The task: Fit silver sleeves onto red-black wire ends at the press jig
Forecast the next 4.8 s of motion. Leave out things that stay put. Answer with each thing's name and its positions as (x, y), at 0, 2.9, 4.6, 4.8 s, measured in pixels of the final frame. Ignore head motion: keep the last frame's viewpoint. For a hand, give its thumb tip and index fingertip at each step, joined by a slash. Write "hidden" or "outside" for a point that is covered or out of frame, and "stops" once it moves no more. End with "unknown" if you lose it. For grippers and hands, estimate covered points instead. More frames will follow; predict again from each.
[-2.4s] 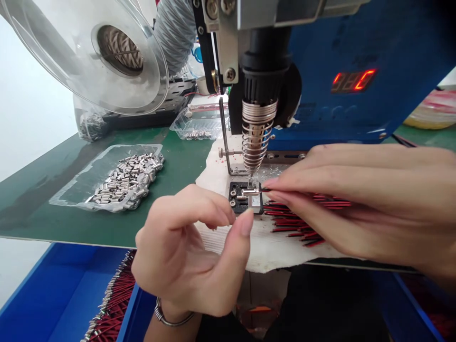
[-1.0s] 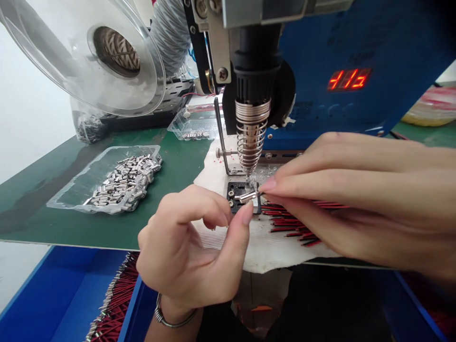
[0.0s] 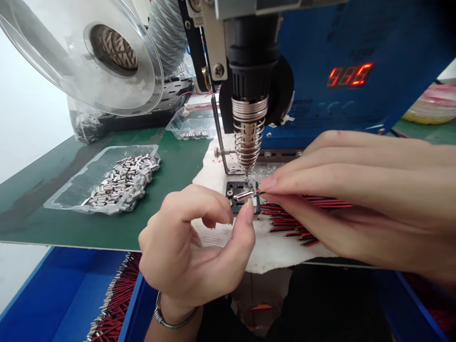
red-black wire: (263, 192) (262, 190) (278, 175) (279, 175)
silver sleeve: (244, 195) (243, 192) (244, 176) (243, 176)
left hand: (250, 199)/(224, 224) (243, 200)/(230, 227) (245, 199)/(237, 224) (245, 199)/(235, 225)
right hand: (271, 176)/(275, 201) (277, 173)/(263, 191) (264, 173)/(261, 179) (263, 174)/(259, 180)

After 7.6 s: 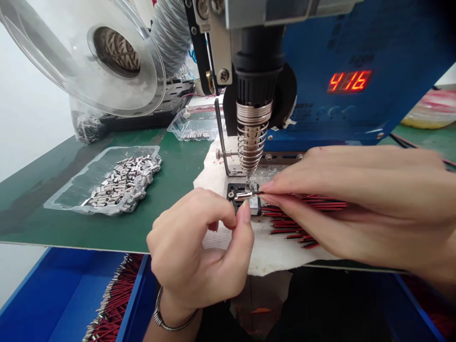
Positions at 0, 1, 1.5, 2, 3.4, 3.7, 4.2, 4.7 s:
red-black wire: (262, 193) (271, 190) (271, 192) (270, 188) (274, 180) stops
silver sleeve: (244, 195) (245, 192) (244, 198) (242, 188) (242, 180) stops
right hand: (274, 181)/(269, 206) (276, 180)/(268, 200) (268, 187)/(264, 201) (265, 186)/(261, 199) (263, 178)/(257, 184) (265, 177)/(258, 184) (266, 176)/(260, 188) (263, 179)/(258, 184)

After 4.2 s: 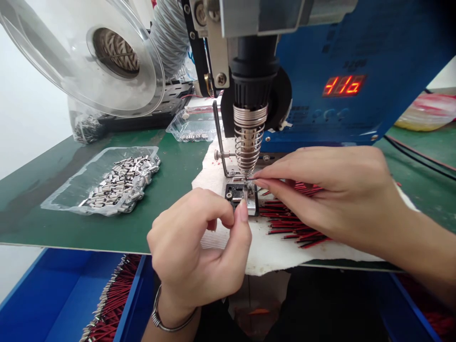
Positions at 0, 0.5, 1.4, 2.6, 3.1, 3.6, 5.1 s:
red-black wire: (271, 179) (271, 179) (271, 183) (267, 186) (267, 197) (250, 249) (266, 288)
silver sleeve: (239, 180) (239, 180) (240, 185) (238, 188) (245, 194) (198, 229) (285, 237)
right hand: (263, 176)/(258, 188) (260, 179)/(256, 185) (266, 179)/(258, 189) (265, 182)/(258, 193) (273, 186)/(281, 208) (285, 270)/(269, 255) (291, 237)/(310, 231)

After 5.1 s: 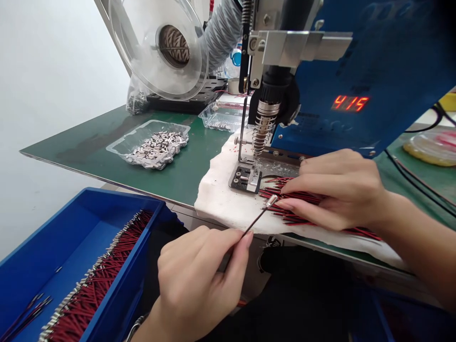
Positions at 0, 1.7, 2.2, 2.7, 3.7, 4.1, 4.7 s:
red-black wire: hidden hidden hidden (307, 178) (281, 169) (279, 166) (275, 168)
silver sleeve: hidden hidden hidden hidden hidden (240, 144) (245, 164)
right hand: (276, 200)/(292, 204) (294, 182)/(299, 183) unknown

